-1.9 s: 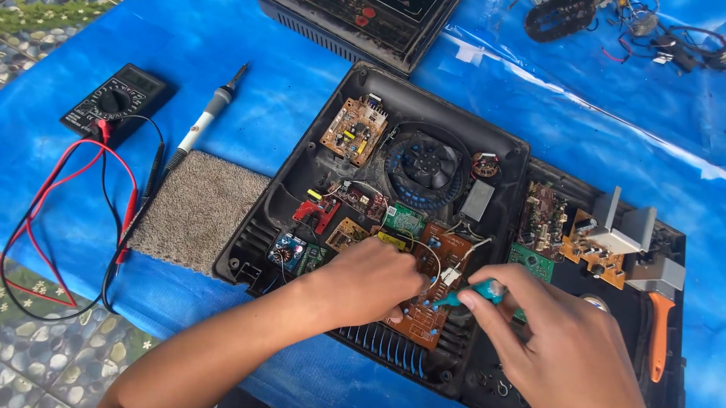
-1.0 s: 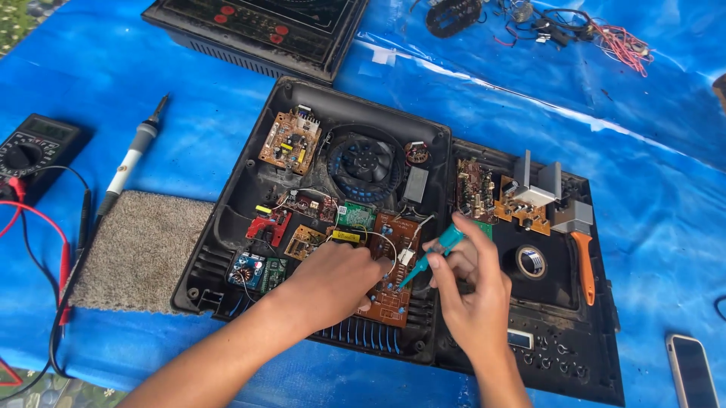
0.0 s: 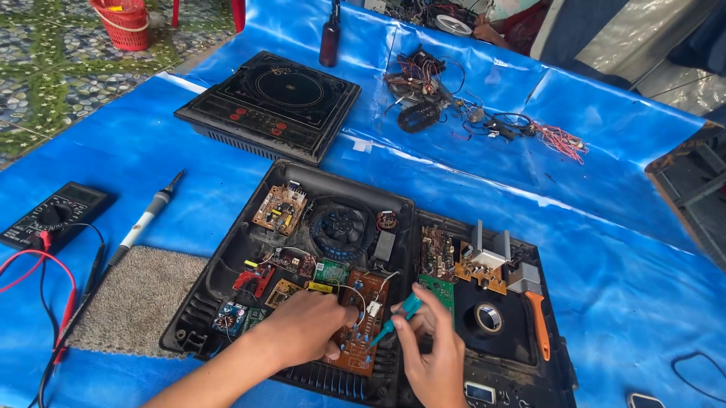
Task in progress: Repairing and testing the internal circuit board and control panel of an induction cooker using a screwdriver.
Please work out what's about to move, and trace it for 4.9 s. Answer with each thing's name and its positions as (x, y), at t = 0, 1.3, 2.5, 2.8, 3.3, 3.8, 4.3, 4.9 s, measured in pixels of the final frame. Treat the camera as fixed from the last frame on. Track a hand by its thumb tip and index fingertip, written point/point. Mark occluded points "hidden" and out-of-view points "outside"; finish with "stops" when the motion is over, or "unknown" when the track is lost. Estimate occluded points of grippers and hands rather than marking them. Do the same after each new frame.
teal tester screwdriver: (399, 315) (405, 309) (404, 302) (396, 311) (396, 317) (390, 330) (402, 326) (413, 329)
right hand: (399, 322)/(417, 285) (398, 324)/(426, 286) (400, 306)/(423, 268) (393, 321)/(412, 282) (389, 328)/(402, 294) (382, 337)/(398, 308) (390, 337)/(407, 311) (402, 337)/(422, 316)

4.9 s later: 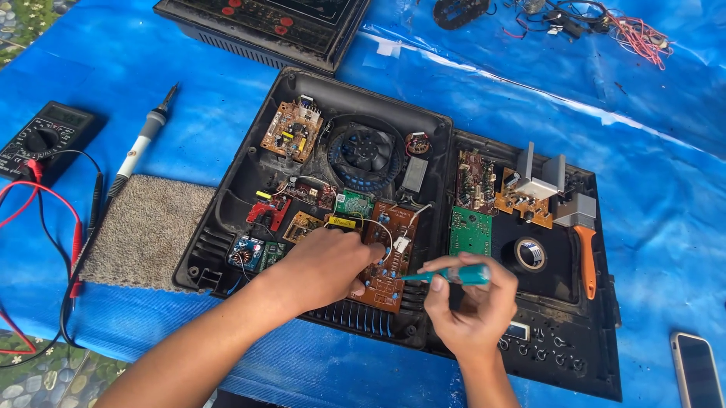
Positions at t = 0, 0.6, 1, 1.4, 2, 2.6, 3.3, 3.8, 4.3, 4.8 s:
teal tester screwdriver: (451, 274) (433, 272) (430, 273) (423, 276) (423, 275) (426, 272) (430, 269) (430, 275) (419, 275) (423, 281)
right hand: (437, 282)/(463, 261) (420, 280)/(442, 254) (415, 281)/(434, 258) (411, 284)/(429, 260) (407, 283)/(429, 257) (413, 282)/(435, 253) (417, 277)/(441, 250) (420, 285)/(444, 255) (410, 288)/(433, 258) (411, 291)/(435, 262)

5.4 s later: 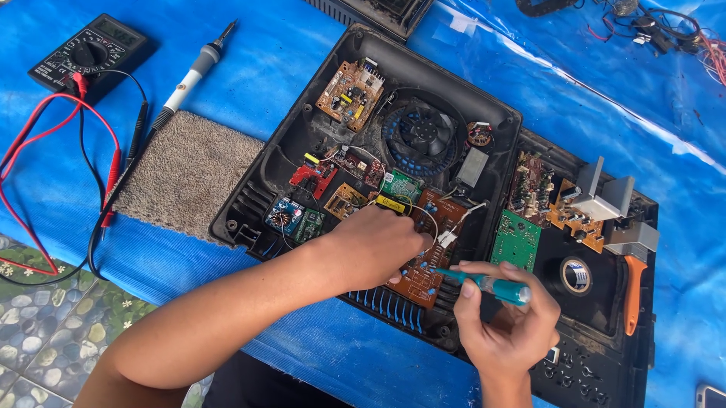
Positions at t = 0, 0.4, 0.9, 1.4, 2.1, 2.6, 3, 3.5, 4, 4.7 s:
teal tester screwdriver: (485, 283) (469, 276) (477, 281) (475, 287) (473, 291) (478, 293) (476, 293) (472, 291) (472, 295) (466, 298)
left hand: (393, 278)/(413, 246) (394, 279)/(413, 247) (393, 279)/(409, 248) (394, 279)/(413, 246) (393, 280)/(407, 250) (393, 279)/(407, 249) (394, 280)/(410, 246) (393, 266)/(396, 259) (391, 256)/(399, 257) (392, 265)/(404, 257)
right hand: (470, 292)/(509, 268) (455, 288)/(491, 262) (462, 288)/(496, 265) (459, 292)/(490, 269) (455, 296)/(484, 272) (461, 298)/(490, 273) (458, 297)/(485, 275) (455, 297)/(477, 277) (452, 300)/(472, 284) (445, 302)/(467, 285)

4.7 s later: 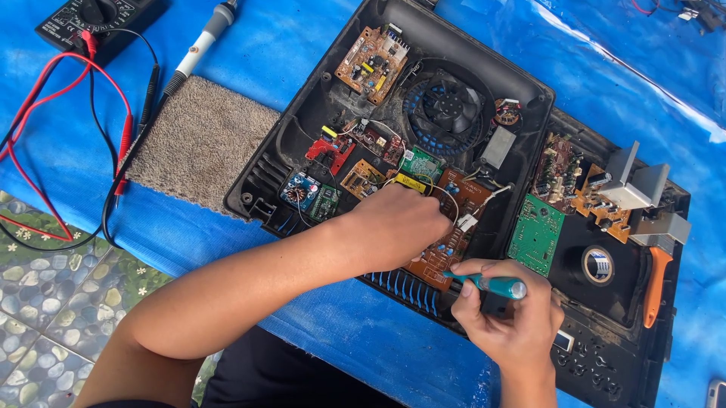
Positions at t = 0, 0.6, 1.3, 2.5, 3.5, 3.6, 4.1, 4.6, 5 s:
teal tester screwdriver: (488, 283) (530, 297) (596, 296) (528, 249) (516, 252) (516, 253) (516, 255) (524, 274) (550, 254)
left hand: (408, 246)/(421, 239) (413, 254)/(424, 233) (518, 255)/(486, 247) (532, 253)/(550, 210) (523, 253)/(551, 217) (513, 246)/(553, 215) (516, 250)/(558, 220) (548, 290)/(577, 247) (529, 298)/(553, 266)
right hand: (465, 287)/(489, 271) (510, 300)/(544, 283) (577, 303)/(602, 260) (504, 258)/(530, 236) (485, 274)/(515, 258) (487, 274)/(519, 258) (484, 279)/(519, 261) (490, 290)/(529, 277) (518, 275)/(547, 250)

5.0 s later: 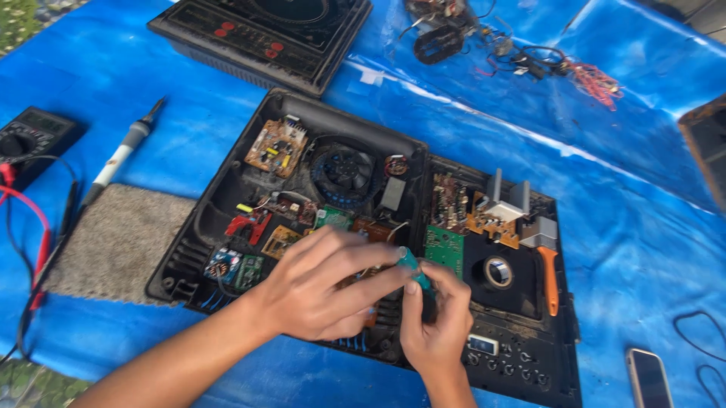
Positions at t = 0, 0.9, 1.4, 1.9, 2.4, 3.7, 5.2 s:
teal tester screwdriver: (413, 269) (475, 306) (461, 330) (455, 333) (436, 341) (456, 331) outside
left hand: (377, 303)/(396, 275) (397, 334)/(397, 331) (403, 308)/(407, 306) (403, 312)/(412, 303) (393, 299)/(376, 315) (403, 312)/(391, 313) (404, 313)/(396, 311)
right hand: (412, 293)/(427, 267) (453, 298)/(437, 318) (435, 315)/(419, 329) (430, 319)/(416, 323) (419, 323)/(407, 317) (455, 327)/(452, 317) outside

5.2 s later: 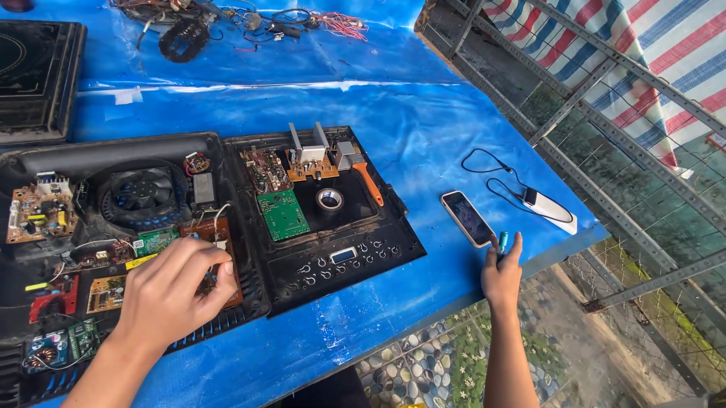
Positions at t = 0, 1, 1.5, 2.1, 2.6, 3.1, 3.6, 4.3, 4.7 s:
teal tester screwdriver: (503, 244) (251, 262) (239, 264) (224, 267) (218, 225) (223, 249) (227, 241) stops
left hand: (227, 261)/(224, 265) (224, 318)/(229, 284) unknown
right hand: (494, 248)/(520, 233) (275, 222)/(265, 220) (276, 231)/(254, 232) (281, 210)/(272, 201) (267, 225)/(277, 226) (269, 225)/(285, 251) (275, 220)/(283, 247) (279, 222)/(298, 235) (277, 223)/(282, 228)

